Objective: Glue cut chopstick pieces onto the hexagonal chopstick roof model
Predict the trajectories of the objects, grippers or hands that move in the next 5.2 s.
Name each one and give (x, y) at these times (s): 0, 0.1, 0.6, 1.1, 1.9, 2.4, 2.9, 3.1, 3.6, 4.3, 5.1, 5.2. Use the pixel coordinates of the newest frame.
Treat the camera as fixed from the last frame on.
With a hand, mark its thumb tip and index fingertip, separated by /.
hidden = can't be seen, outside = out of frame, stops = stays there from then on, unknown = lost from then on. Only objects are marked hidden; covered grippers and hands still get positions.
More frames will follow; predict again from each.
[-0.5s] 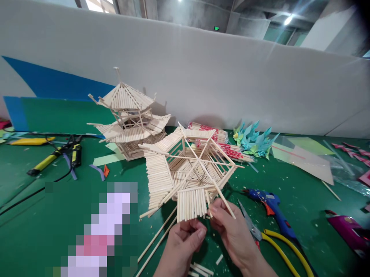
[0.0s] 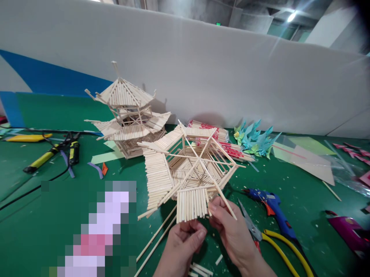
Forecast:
left hand: (204, 230)/(200, 232) (205, 230)/(201, 232) (205, 231)/(201, 233) (204, 230)/(202, 233) (204, 230)/(202, 235) (206, 231)/(203, 234) (191, 231)/(172, 210) (191, 231)/(173, 205) (189, 227)/(174, 203) stops
right hand: (209, 204)/(215, 216) (209, 204)/(216, 216) (209, 204)/(215, 217) (214, 206)/(213, 222) (210, 213)/(210, 224) (210, 213)/(208, 215) (206, 216)/(209, 202) (206, 216)/(207, 203) stops

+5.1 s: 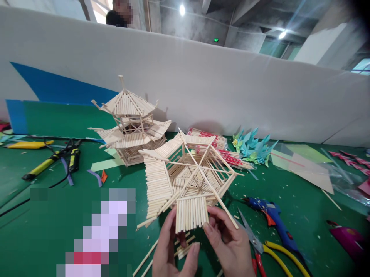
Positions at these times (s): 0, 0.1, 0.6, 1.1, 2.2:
left hand: (190, 238)/(174, 212) (190, 238)/(173, 212) (187, 240)/(170, 214) (179, 276)/outside outside
right hand: (207, 225)/(206, 213) (205, 227)/(205, 211) (213, 237)/(212, 215) (249, 259)/outside (295, 241)/(296, 235)

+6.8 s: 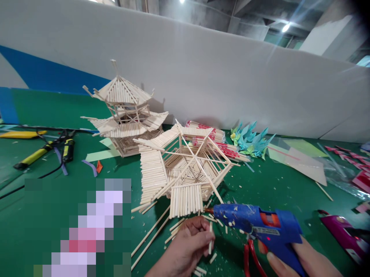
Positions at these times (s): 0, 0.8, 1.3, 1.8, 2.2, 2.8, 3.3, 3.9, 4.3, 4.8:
blue hot glue gun: hidden hidden hidden (255, 200) (284, 191) (265, 206) stops
short cut chopstick piece: (210, 238) (210, 237) (210, 236) (210, 237) (212, 241) (214, 240) (209, 233) (204, 199) stops
left hand: (214, 234)/(210, 235) (212, 234)/(209, 236) (212, 234)/(208, 236) (212, 236)/(208, 236) (216, 238)/(212, 240) (216, 236)/(214, 238) (210, 229)/(209, 229) (206, 225)/(206, 227) stops

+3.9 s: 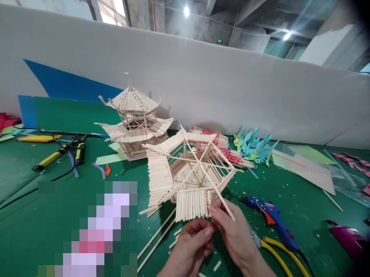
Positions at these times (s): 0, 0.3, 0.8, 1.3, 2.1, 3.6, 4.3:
short cut chopstick piece: (209, 203) (209, 203) (208, 203) (220, 230) (212, 198) (208, 203) (208, 203)
left hand: (211, 230)/(211, 231) (211, 230)/(211, 231) (211, 230)/(211, 233) (211, 229)/(212, 232) (214, 234)/(214, 237) (219, 218)/(220, 226) (215, 216)/(221, 216)
right hand: (209, 205)/(213, 218) (210, 204)/(213, 216) (209, 204)/(213, 217) (218, 233)/(227, 246) (219, 205)/(226, 212) (214, 199)/(221, 211) (231, 211)/(230, 217)

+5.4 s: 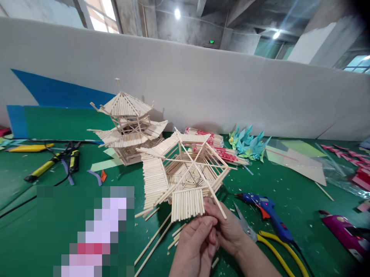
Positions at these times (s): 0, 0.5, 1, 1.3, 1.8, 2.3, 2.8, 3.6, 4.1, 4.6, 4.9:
blue hot glue gun: (265, 209) (265, 209) (265, 209) (265, 209) (265, 209) (265, 209) (265, 209) (265, 210) (292, 206) (293, 214) (264, 203)
short cut chopstick piece: hidden hidden hidden hidden hidden hidden hidden (210, 251) (199, 240) (202, 244) (198, 241)
right hand: (204, 204)/(206, 214) (204, 205)/(207, 209) (210, 206)/(208, 215) (221, 243)/(223, 256) (252, 253)/(252, 263) (244, 253)/(241, 242) (243, 255)/(239, 244) (270, 219)/(272, 217) (295, 225)/(284, 215) (300, 243)/(287, 230) (270, 226)/(260, 201)

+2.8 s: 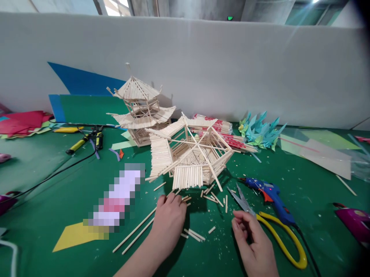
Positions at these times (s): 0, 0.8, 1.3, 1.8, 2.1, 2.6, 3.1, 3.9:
blue hot glue gun: (270, 194) (267, 194) (291, 186) (290, 193) (261, 181) (258, 184) (248, 179) (248, 182)
short cut chopstick piece: hidden (204, 216) (195, 206) stops
left hand: (182, 206)/(184, 212) (208, 222)/(201, 219) (198, 205)/(196, 206) (199, 204)/(197, 207) (196, 202)/(195, 203) (198, 206)/(197, 206) stops
right hand: (236, 225)/(234, 217) (270, 202)/(273, 201) (290, 202)/(281, 195) (292, 217)/(282, 207) (263, 201)/(258, 181) (258, 207)/(254, 186) (248, 198)/(243, 183) (250, 201)/(244, 184)

